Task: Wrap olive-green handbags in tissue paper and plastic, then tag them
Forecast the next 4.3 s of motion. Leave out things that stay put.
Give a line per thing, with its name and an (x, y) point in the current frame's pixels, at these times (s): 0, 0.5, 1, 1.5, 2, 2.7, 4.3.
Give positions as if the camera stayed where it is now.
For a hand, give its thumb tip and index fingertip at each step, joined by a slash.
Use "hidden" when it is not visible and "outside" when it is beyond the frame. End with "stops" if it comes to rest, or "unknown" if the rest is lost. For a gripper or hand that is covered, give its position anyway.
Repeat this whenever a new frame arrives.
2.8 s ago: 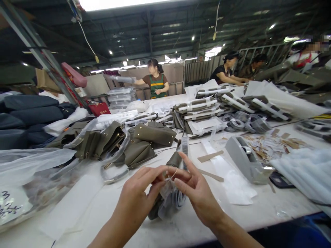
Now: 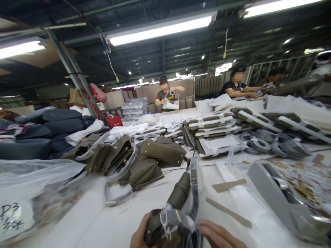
olive-green handbag with coiled strap: (175, 207) (162, 117) (169, 119) hidden hidden hidden hidden
olive-green handbag with gold clasp: (163, 153) (163, 153) (165, 151) (166, 148) (169, 231) outside (165, 232)
left hand: (165, 229)/(159, 210) (144, 108)/(143, 109) (151, 138)/(149, 139) (154, 134)/(150, 129) (185, 205)/(189, 184) outside/(161, 243) outside

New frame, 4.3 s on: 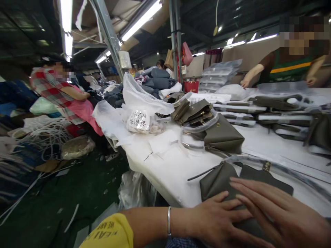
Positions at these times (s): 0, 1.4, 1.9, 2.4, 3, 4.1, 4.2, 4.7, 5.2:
olive-green handbag with gold clasp: (243, 200) (242, 195) (260, 218) stops
white tissue paper sheet: (164, 141) (163, 137) (225, 121) (270, 189) (291, 175) (277, 194) (279, 200) (269, 215) (265, 215)
left hand: outside/(268, 246) (155, 133)/(153, 133) (216, 147)/(216, 145) (257, 206)/(251, 199) (257, 247)/(281, 241) (250, 246)/(276, 240) (246, 241)/(270, 236) (251, 246)/(261, 232) (245, 243)/(259, 234)

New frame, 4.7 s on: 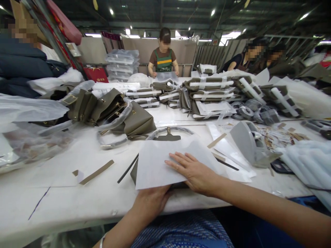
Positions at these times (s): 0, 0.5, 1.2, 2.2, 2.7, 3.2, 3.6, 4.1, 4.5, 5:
white tissue paper sheet: (173, 163) (173, 163) (174, 160) (173, 159) (173, 158) (172, 150) (173, 148) (174, 148) (178, 162) (181, 164)
left hand: (172, 190)/(173, 176) (169, 191)/(173, 179) (172, 171)/(172, 154) (175, 177)/(174, 162) (169, 179)/(172, 158) (167, 160)/(166, 146) (169, 152)/(163, 150) (170, 153)/(175, 153) (172, 182)/(178, 158) (175, 177)/(178, 158)
right hand: (185, 177)/(166, 162) (172, 185)/(163, 166) (179, 173)/(172, 159) (185, 173)/(174, 166) (186, 176)/(176, 160) (182, 157)/(179, 145) (182, 151)/(184, 150) (179, 153)/(182, 151) (177, 140)/(178, 140) (174, 142)/(169, 141)

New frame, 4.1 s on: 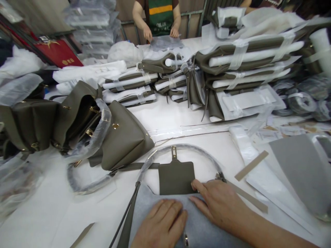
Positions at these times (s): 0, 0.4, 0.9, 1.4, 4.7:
olive-green handbag with gold clasp: (182, 217) (184, 223) (189, 245) (184, 241) (183, 247)
white tissue paper sheet: (186, 224) (194, 246) outside outside outside
left hand: (179, 221)/(185, 210) outside/(192, 225) outside/(192, 229) outside outside
right hand: (191, 196)/(195, 189) (188, 182)/(189, 176) (186, 227)/(176, 218) outside unknown

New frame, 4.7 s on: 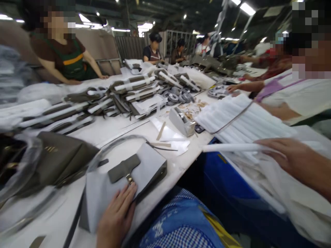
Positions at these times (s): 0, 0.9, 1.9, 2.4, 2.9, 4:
olive-green handbag with gold clasp: (126, 183) (123, 183) (182, 158) stops
white foam roll: hidden (154, 181) (152, 189) (152, 189) (152, 189) hidden
flat white foam pad: hidden hidden hidden (317, 199) (268, 155) (129, 181)

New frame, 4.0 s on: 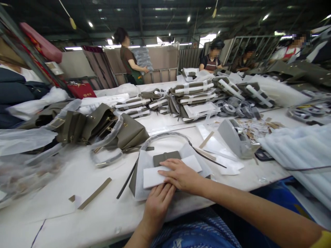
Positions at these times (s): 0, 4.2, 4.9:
right hand: (164, 180)/(158, 173) (218, 145)/(216, 151) (203, 178)/(191, 169)

